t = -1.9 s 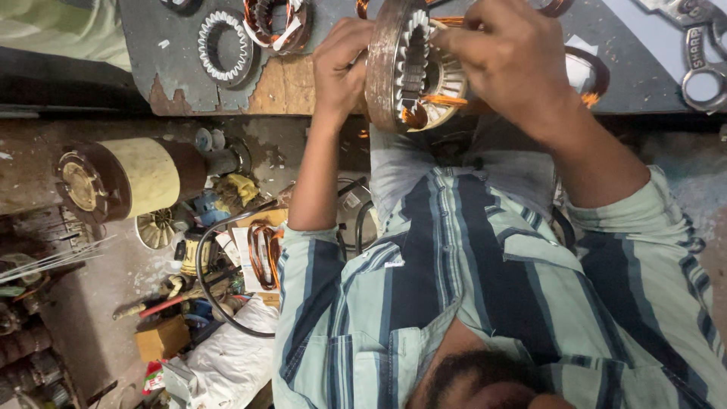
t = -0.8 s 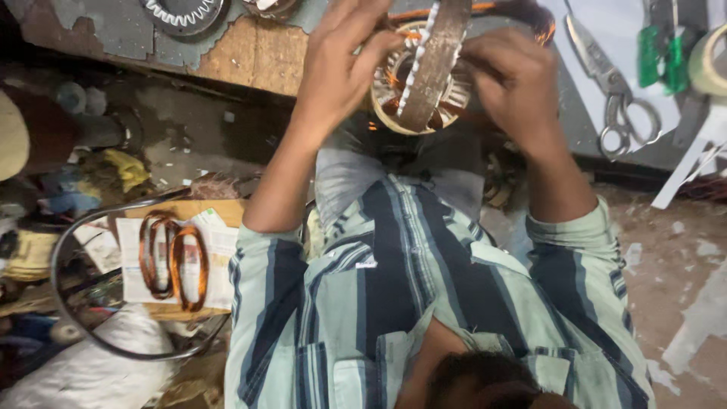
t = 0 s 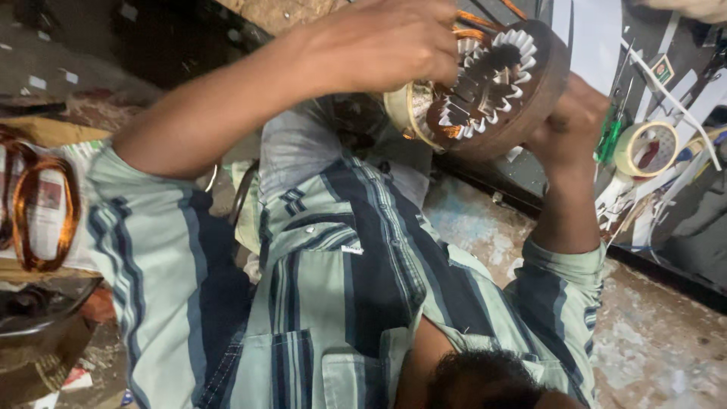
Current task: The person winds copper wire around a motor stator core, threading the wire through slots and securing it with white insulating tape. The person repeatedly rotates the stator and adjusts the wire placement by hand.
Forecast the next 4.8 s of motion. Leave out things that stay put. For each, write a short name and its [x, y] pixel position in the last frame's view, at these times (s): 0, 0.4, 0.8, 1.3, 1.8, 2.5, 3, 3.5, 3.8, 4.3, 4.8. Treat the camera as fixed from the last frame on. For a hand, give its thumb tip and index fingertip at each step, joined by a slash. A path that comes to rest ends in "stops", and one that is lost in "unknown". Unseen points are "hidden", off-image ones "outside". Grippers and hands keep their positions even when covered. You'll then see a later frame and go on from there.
slotted metal stator core: [498, 91] [487, 101] [487, 105] [496, 102] [499, 104] [515, 87] [563, 62] [468, 63] [468, 75] [468, 75] [483, 79]
copper wire coil: [457, 130] [456, 146] [459, 150] [465, 151] [458, 153] [444, 122] [492, 114] [487, 149] [475, 163] [488, 156] [485, 109]
left hand: [432, 80]/[439, 78] [436, 82]/[435, 78] [435, 87]/[432, 82] [445, 79]/[485, 56] [446, 89]/[505, 34] [481, 87]/[491, 10] [484, 109]/[521, 64] [477, 109]/[494, 106] [496, 140]/[504, 134] [437, 174]/[445, 167] [468, 45]/[461, 29]
right hand: [523, 98]/[529, 93] [539, 106]/[541, 94] [491, 119]/[518, 85] [481, 126]/[516, 83] [483, 122]/[510, 84] [495, 104]/[506, 91] [514, 123]/[526, 105] [519, 184]/[507, 178] [510, 203]/[478, 156] [516, 130]/[508, 107] [470, 111]/[474, 111]

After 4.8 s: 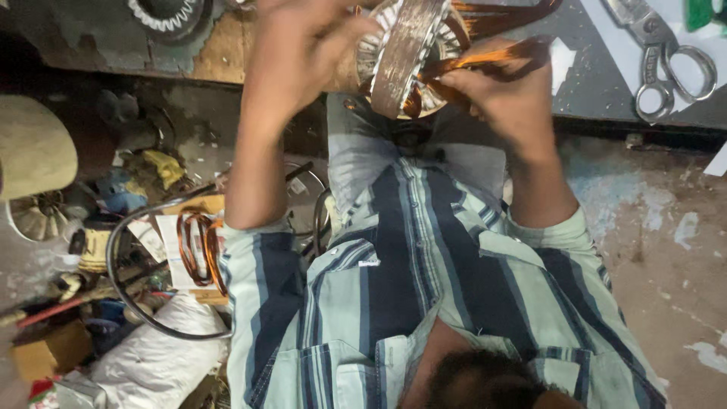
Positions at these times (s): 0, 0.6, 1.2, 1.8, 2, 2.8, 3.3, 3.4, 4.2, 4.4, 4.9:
slotted metal stator core: [407, 55] [409, 51] [379, 52] [417, 76] [417, 76] [422, 63] [420, 57] [423, 52] [439, 32] [432, 38] [428, 35]
copper wire coil: [477, 62] [448, 73] [443, 75] [465, 79] [465, 79] [477, 47] [466, 39] [468, 36] [482, 54] [478, 70] [457, 70]
small white insulating paper piece: hidden hidden hidden [469, 141] [462, 132] [460, 54] hidden hidden hidden hidden hidden
left hand: [367, 36]/[358, 24] [366, 55]/[376, 37] [348, 62]/[364, 40] [451, 150]/[450, 123] [450, 130]/[455, 115] [384, 49]/[376, 34] [392, 51]/[398, 30] [391, 50]/[405, 26] [379, 42]/[414, 13] [395, 35]/[421, 16] [412, 29]/[424, 9]
right hand: [451, 76]/[460, 72] [449, 82]/[453, 66] [475, 96]/[486, 60] [481, 147]/[476, 141] [467, 155]/[479, 127] [482, 77]/[477, 60] [476, 83]/[452, 66] [473, 82]/[453, 73] [490, 37]/[495, 16] [511, 71]/[509, 36] [458, 52]/[468, 25]

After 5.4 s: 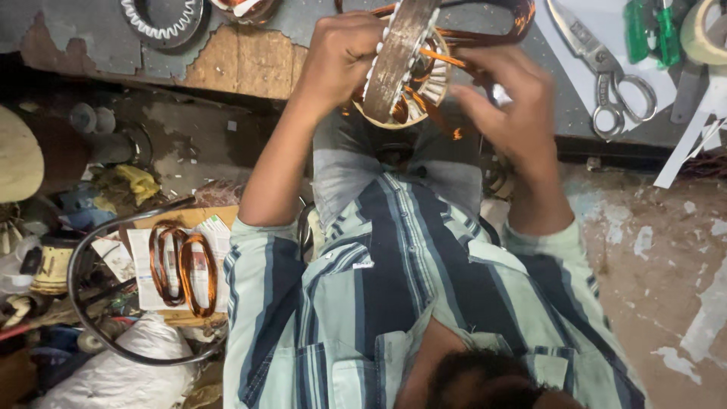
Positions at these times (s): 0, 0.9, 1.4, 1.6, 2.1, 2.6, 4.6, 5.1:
slotted metal stator core: [400, 59] [412, 54] [409, 57] [409, 57] [413, 59] [413, 59] [404, 91] [406, 81]
copper wire coil: [449, 89] [445, 99] [428, 92] [434, 91] [450, 103] [447, 108] [462, 115] [453, 110]
left hand: [395, 55]/[401, 40] [382, 49]/[393, 28] [384, 47]/[396, 19] [384, 54]/[394, 25] [393, 57]/[400, 39] [384, 43]/[391, 20] unknown
right hand: [460, 93]/[470, 65] [443, 61]/[441, 47] [445, 57]/[450, 49] [438, 68]/[451, 55] [446, 66]/[449, 53] [447, 66]/[453, 59] [496, 86]/[502, 92] [463, 65]/[461, 58]

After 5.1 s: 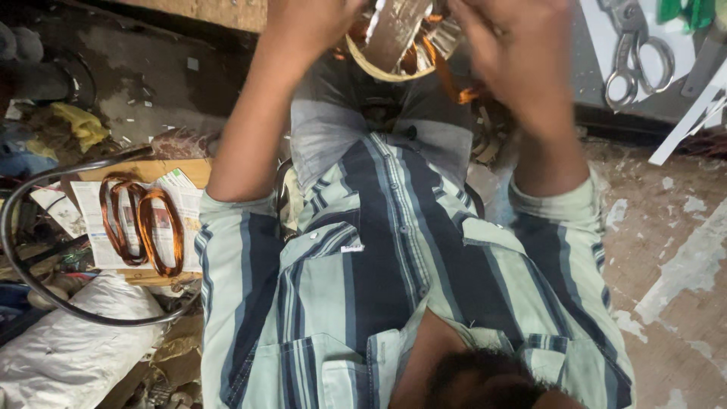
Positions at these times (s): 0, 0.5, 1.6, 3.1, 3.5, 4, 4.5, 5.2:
slotted metal stator core: [398, 30] [402, 18] [393, 2] [412, 16] stops
copper wire coil: [452, 70] [456, 56] [430, 84] [437, 105] [439, 102] [434, 95] [433, 92] [416, 60]
right hand: [470, 12]/[469, 2] [473, 16]/outside [461, 75]/[469, 94] [503, 70]/[501, 73] [484, 88]/[485, 81] [469, 118]/[460, 113] [493, 106]/[463, 106] [412, 106]/[423, 84]

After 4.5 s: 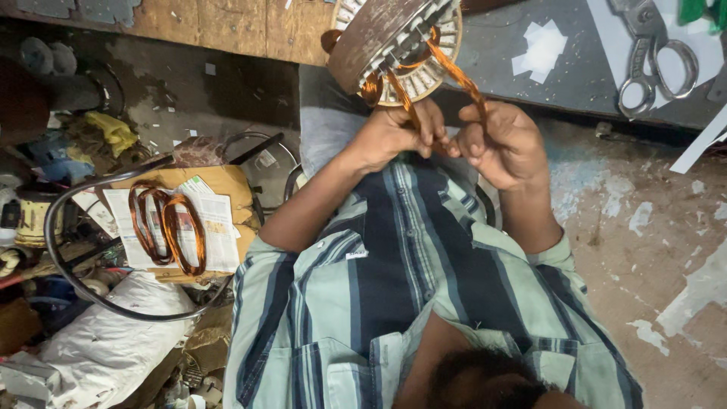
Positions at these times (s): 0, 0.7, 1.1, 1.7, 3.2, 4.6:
slotted metal stator core: [390, 41] [390, 41] [390, 41] [422, 9] [411, 11] [409, 16]
copper wire coil: [441, 100] [424, 72] [443, 101] [456, 103] [473, 13] [471, 14]
left hand: [428, 144]/[424, 140] [476, 132]/[505, 117] [427, 118]/[425, 100] outside [393, 16]/outside [355, 27]/[338, 21]
right hand: [502, 117]/[470, 116] [419, 114]/[432, 91] [440, 105]/[454, 87] [418, 108]/[419, 75] [430, 66]/[445, 53] [436, 65]/[445, 51]

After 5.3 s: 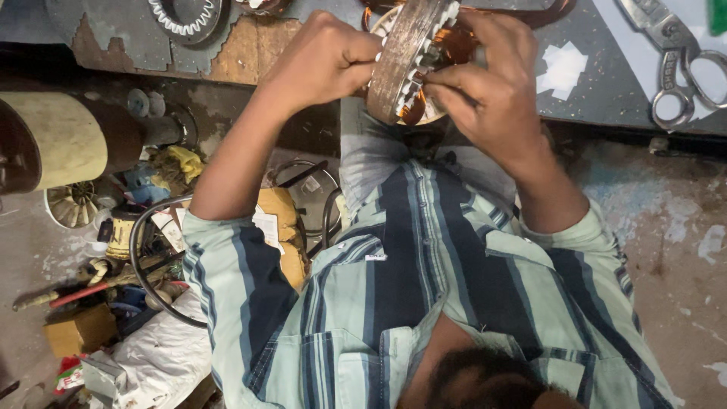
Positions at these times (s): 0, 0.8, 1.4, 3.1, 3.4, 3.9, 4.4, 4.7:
slotted metal stator core: [409, 59] [374, 65] [381, 86] [408, 80] [411, 76] [408, 74] [404, 72] [400, 55]
copper wire coil: [454, 48] [432, 45] [432, 61] [432, 61] [432, 61] [432, 61] [432, 61] [443, 38]
small white insulating paper piece: hidden hidden [496, 86] [430, 77] [431, 74] [429, 70] hidden hidden
left hand: [372, 69]/[359, 64] [339, 72]/[346, 58] [399, 179]/[400, 169] [371, 71]/[393, 52] [387, 63]/[392, 46] [384, 68]/[394, 51] [362, 71]/[378, 61] [367, 103]/outside
right hand: [438, 94]/[439, 79] [432, 104]/[424, 87] [469, 130]/[510, 76] [451, 84]/[445, 78] [450, 83]/[447, 77] [444, 86]/[441, 78] [441, 95]/[431, 74] [447, 62]/[474, 17]

